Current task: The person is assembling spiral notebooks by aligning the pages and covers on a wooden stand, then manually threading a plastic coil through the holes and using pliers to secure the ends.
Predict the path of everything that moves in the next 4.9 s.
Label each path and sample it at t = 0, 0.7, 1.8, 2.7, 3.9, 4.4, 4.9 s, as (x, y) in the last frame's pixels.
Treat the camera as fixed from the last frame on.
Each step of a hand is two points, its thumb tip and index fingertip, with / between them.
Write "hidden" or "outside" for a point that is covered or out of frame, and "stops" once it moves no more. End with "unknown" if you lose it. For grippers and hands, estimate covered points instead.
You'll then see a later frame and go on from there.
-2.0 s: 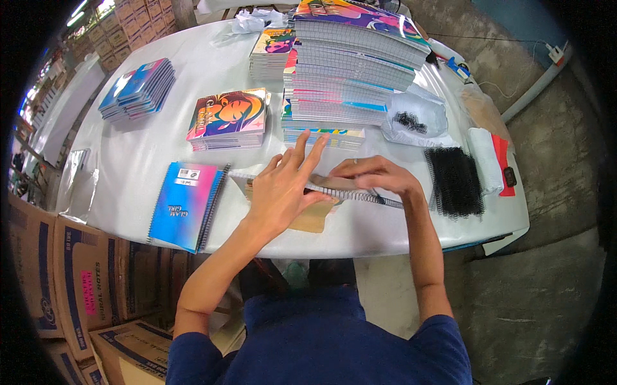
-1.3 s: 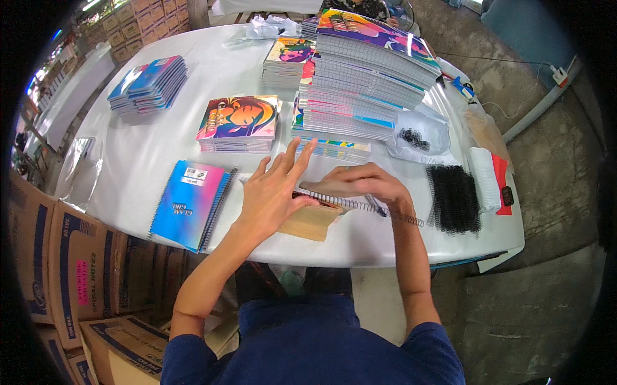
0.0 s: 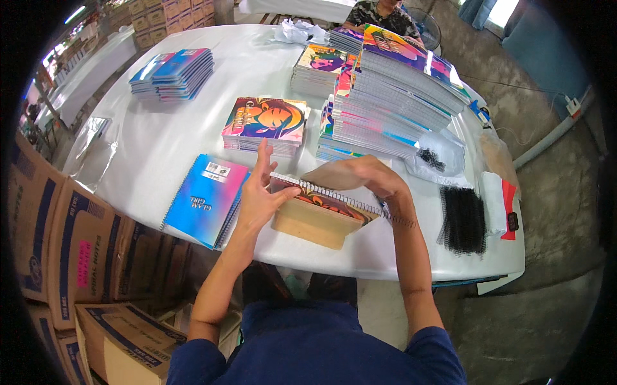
Glam Girl notebook with blue-pink and illustrated covers: (323, 202) (324, 202) (318, 181) (307, 189) (207, 197) stops
black spiral coil: (345, 199) (332, 194) (339, 161) (344, 205) (238, 203) (236, 208) (236, 208)
blue-handled pliers: (384, 207) hidden (382, 200) (351, 249) (395, 206) (394, 199) (408, 201)
brown rubber pad: (330, 176) (316, 169) hidden (353, 187) stops
left hand: (302, 194)/(262, 139) (294, 189)/(264, 143) (276, 141)/(288, 117) (324, 222)/(344, 195) (216, 247)/(224, 218) (250, 195)/(250, 151) (267, 147)/(273, 129)
right hand: (341, 179)/(327, 173) (321, 171)/(312, 170) (370, 212)/(381, 190) (338, 259)/(337, 239) (395, 210)/(400, 197) (394, 201)/(400, 187) (342, 176)/(337, 174)

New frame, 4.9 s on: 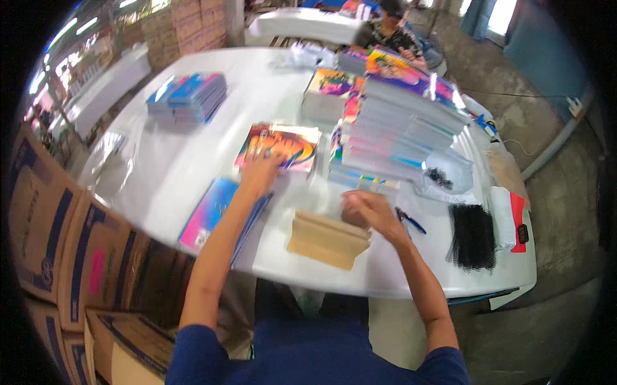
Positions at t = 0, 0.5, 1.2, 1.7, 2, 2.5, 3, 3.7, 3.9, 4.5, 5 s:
Glam Girl notebook with blue-pink and illustrated covers: (280, 146) (291, 159) (354, 220) (337, 228) (337, 227) (335, 228) (322, 225) stops
left hand: (279, 172)/(284, 154) (256, 157)/(232, 135) (316, 204)/(328, 190) (313, 230)/(299, 195) (298, 229)/(273, 190) (276, 214)/(250, 181) (378, 241)/(387, 208) (377, 238)/(388, 216) unknown
right hand: (351, 198)/(346, 197) (319, 176)/(320, 164) (379, 242)/(381, 237) (353, 247)/(366, 230) (429, 224)/(436, 216) (451, 216)/(454, 220) (406, 232)/(404, 226) (405, 234)/(404, 228) stops

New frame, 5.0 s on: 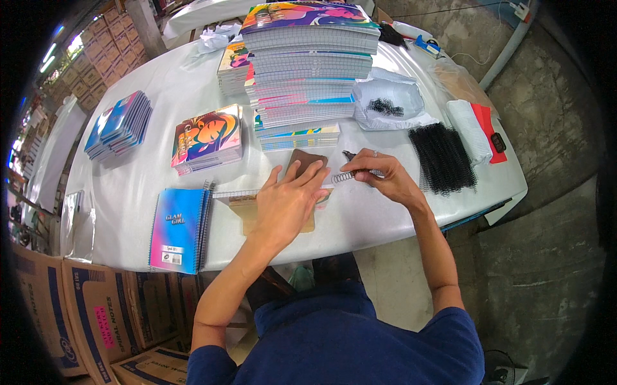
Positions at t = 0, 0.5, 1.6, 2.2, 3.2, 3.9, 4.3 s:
black spiral coil: (361, 174) (360, 181) (367, 190) (380, 197) (355, 197) (355, 188) (352, 187)
brown rubber pad: (308, 162) (308, 162) (308, 162) (308, 162) (300, 163) (318, 178) (314, 175)
left hand: (324, 196)/(327, 168) (325, 197)/(327, 170) (321, 196)/(326, 168) (319, 196)/(325, 170) (337, 204)/(333, 165) (317, 197)/(302, 139) (312, 196)/(296, 137)
right hand: (352, 182)/(344, 173) (346, 185)/(337, 177) (342, 196)/(344, 185) (330, 196)/(332, 186) (308, 181)/(303, 166) (343, 178)/(325, 176) (339, 172)/(318, 169)

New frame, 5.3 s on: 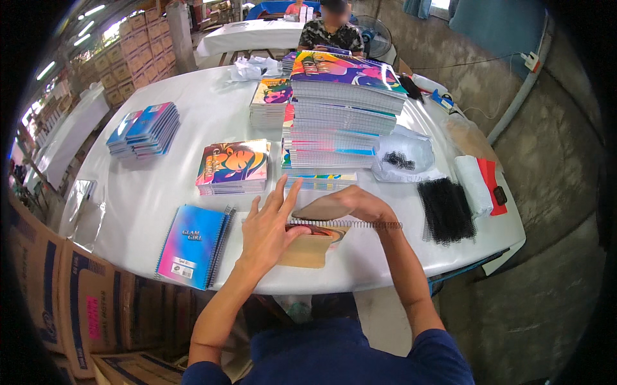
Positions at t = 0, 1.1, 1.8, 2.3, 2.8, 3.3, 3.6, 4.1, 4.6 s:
Glam Girl notebook with blue-pink and illustrated covers: (304, 231) (297, 228) (296, 225) (288, 229) (275, 207) (273, 217) (270, 219) (272, 217) (232, 221)
black spiral coil: (347, 224) (304, 221) (302, 219) (288, 223) (279, 186) (309, 222) (306, 220) (308, 220) (234, 194)
blue-handled pliers: (375, 216) (375, 216) (375, 216) (375, 216) (372, 210) (370, 207) (356, 225) (325, 265) (332, 232)
brown rubber pad: (320, 210) (289, 209) (296, 208) (309, 207) (315, 207) stops
left hand: (307, 232)/(298, 177) (270, 223)/(230, 186) (260, 220)/(245, 187) (246, 224)/(262, 206) (217, 176)/(226, 168) (305, 258)/(307, 231) (302, 251)/(300, 224) (301, 251)/(304, 221) (215, 218)/(204, 185)
right hand: (331, 207)/(315, 207) (301, 202)/(287, 201) (295, 212)/(293, 206) (302, 215)/(305, 201) (345, 188)/(348, 174) (362, 223)/(372, 205) (346, 236)/(352, 216) (322, 270)/(320, 250) (336, 234)/(331, 232)

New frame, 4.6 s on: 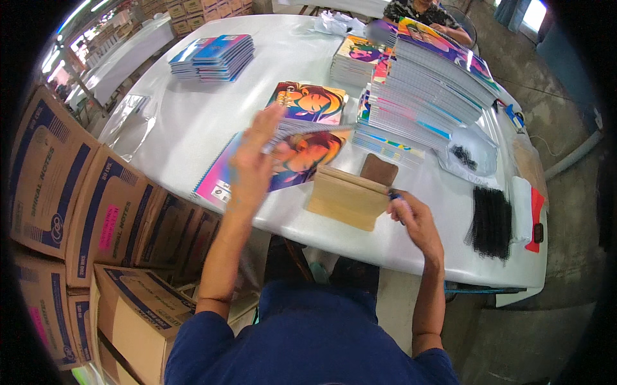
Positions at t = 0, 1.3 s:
Glam Girl notebook with blue-pink and illustrated covers: (299, 156) (272, 143)
black spiral coil: (308, 130) (231, 119)
blue-handled pliers: (396, 197) (437, 187)
left hand: (280, 150)/(280, 112) (175, 155)/(182, 118)
right hand: (395, 202)/(388, 200) (332, 199)/(357, 156)

